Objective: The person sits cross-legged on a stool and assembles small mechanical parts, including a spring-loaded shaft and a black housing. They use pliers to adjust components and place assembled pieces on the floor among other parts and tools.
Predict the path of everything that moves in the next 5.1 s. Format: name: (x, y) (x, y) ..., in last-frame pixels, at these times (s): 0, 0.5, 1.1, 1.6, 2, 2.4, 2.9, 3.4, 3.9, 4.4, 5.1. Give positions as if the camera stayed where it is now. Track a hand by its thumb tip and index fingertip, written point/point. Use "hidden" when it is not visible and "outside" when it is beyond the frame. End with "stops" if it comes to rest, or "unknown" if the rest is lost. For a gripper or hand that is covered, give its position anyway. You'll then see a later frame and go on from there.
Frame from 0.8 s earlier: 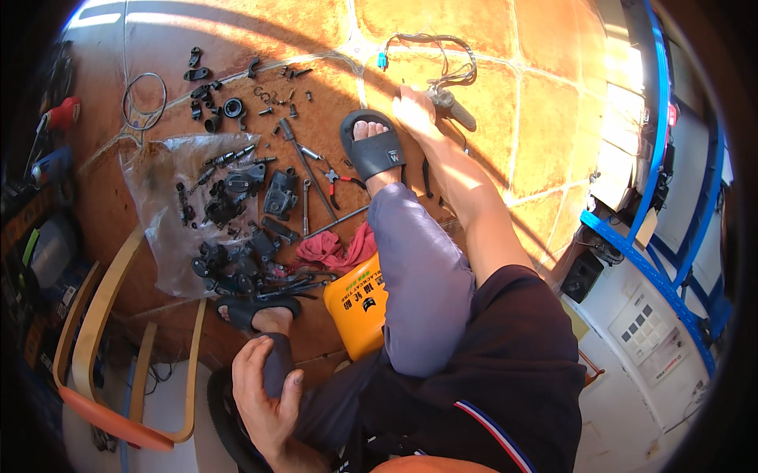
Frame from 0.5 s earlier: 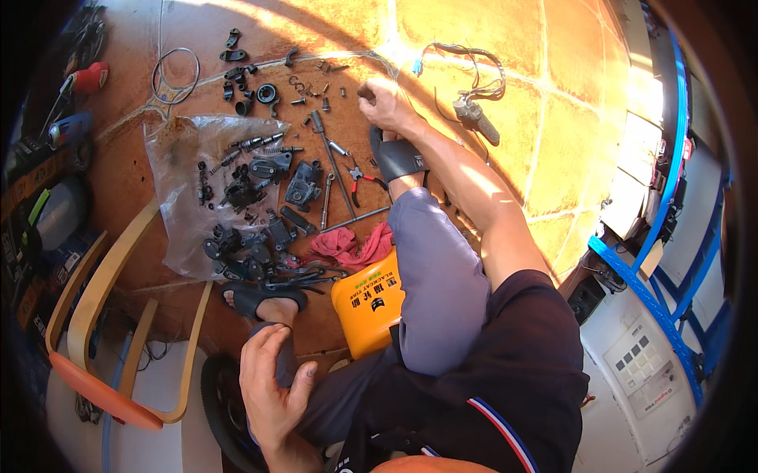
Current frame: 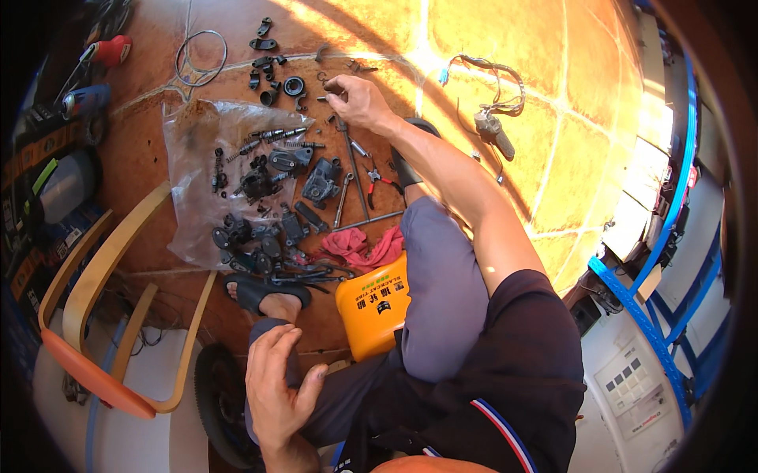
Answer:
right hand: (328, 96)/(329, 86) (425, 101)/(426, 94) (314, 358)/(309, 336) (260, 347)/(259, 334) (244, 350)/(221, 328) (192, 315)/(191, 298) (240, 353)/(241, 339) (190, 367)/(189, 357) (256, 304)/(246, 258) (305, 227)/(292, 181) (333, 208)/(320, 171)

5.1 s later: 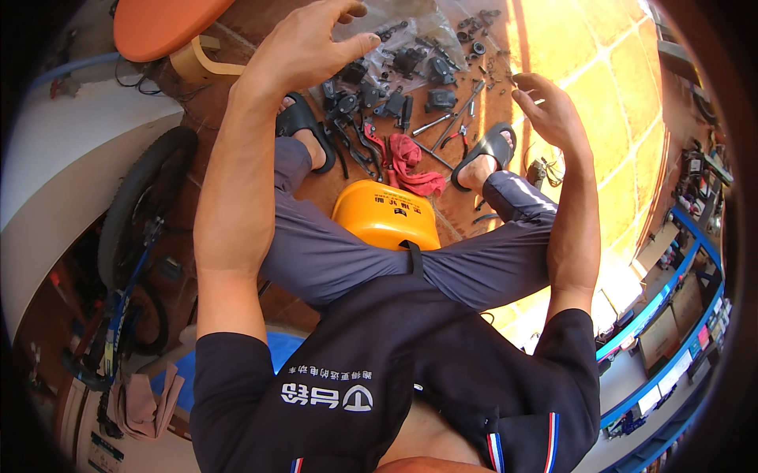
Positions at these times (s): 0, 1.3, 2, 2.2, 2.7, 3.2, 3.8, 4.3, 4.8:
left hand: (370, 38)/(357, 10) (377, 46)/(364, 14) (378, 44)/(364, 13) (379, 45)/(366, 15) (388, 49)/(377, 18) stops

